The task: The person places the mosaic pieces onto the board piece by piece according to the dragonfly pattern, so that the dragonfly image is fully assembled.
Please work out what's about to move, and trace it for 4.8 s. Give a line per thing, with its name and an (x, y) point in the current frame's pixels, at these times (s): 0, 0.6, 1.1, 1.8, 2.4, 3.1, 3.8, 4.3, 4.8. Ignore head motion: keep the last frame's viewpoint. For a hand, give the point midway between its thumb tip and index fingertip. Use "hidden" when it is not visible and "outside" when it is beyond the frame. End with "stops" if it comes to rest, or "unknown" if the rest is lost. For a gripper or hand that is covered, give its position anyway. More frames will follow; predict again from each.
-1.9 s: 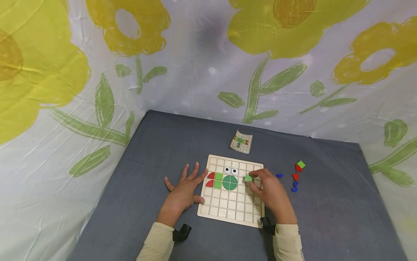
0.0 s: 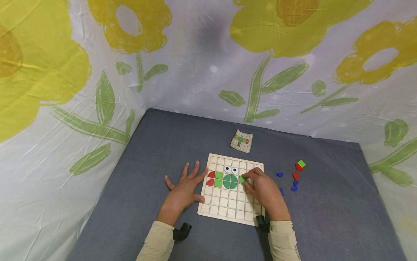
red quarter-circle piece: (296, 176) (296, 176) (296, 176) (296, 176) (296, 176) (294, 174) (285, 173) (263, 175) (253, 179)
right hand: (237, 180) (237, 180) (240, 177) (282, 171) (289, 175) (288, 173) (277, 174) (256, 175) (246, 180)

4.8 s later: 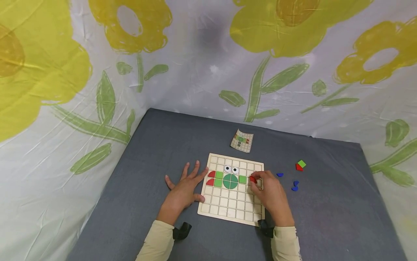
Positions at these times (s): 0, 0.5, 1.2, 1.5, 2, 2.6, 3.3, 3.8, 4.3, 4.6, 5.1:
right hand: (246, 179) (243, 180) (243, 181) (242, 182) (252, 177) (271, 172) (299, 167) (300, 165) (296, 164) (297, 163) (294, 167)

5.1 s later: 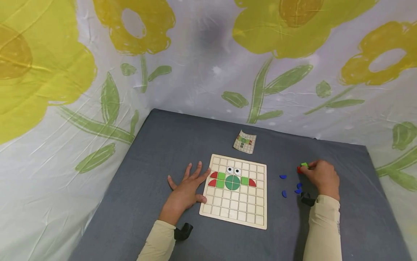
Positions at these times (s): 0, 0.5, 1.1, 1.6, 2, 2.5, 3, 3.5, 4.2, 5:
light green square piece: (304, 165) (289, 164) (255, 178) (249, 187) (246, 190) stops
right hand: (297, 168) (283, 167) (251, 180) (245, 189) (242, 191) (240, 190) (240, 190) (239, 190) (244, 186) (288, 172)

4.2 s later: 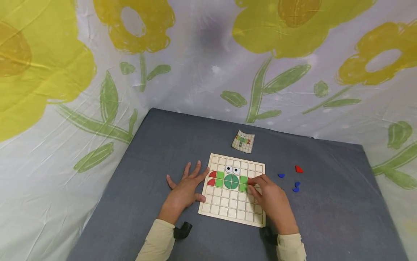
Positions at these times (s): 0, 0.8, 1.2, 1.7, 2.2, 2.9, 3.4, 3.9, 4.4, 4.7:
red quarter-circle piece: (299, 170) (298, 169) (298, 169) (298, 168) (298, 167) (297, 167) (286, 172) (265, 181) (252, 187) (250, 189)
right hand: (243, 185) (286, 171) (294, 169) (292, 169) (290, 169) (290, 169) (280, 173) (260, 181) (248, 187) (246, 188)

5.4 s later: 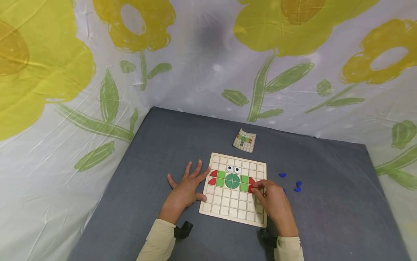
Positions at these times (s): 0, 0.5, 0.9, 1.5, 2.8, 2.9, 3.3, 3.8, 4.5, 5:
blue semicircle piece: (284, 190) (284, 190) (284, 190) (284, 190) (282, 190) (277, 189) (253, 190) (230, 193) stops
right hand: (247, 188) (247, 188) (249, 187) (283, 187) (276, 191) (272, 190) (248, 192) (227, 193) (225, 192) (224, 192)

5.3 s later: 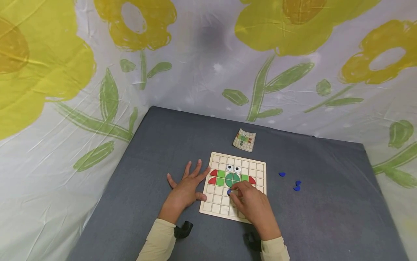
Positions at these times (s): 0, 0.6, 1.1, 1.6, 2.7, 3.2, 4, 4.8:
blue semicircle piece: (296, 188) (296, 188) (296, 188) (299, 188) (244, 191) (236, 193) stops
right hand: (227, 191) (254, 184) (290, 186) (291, 187) (239, 191) (231, 194) stops

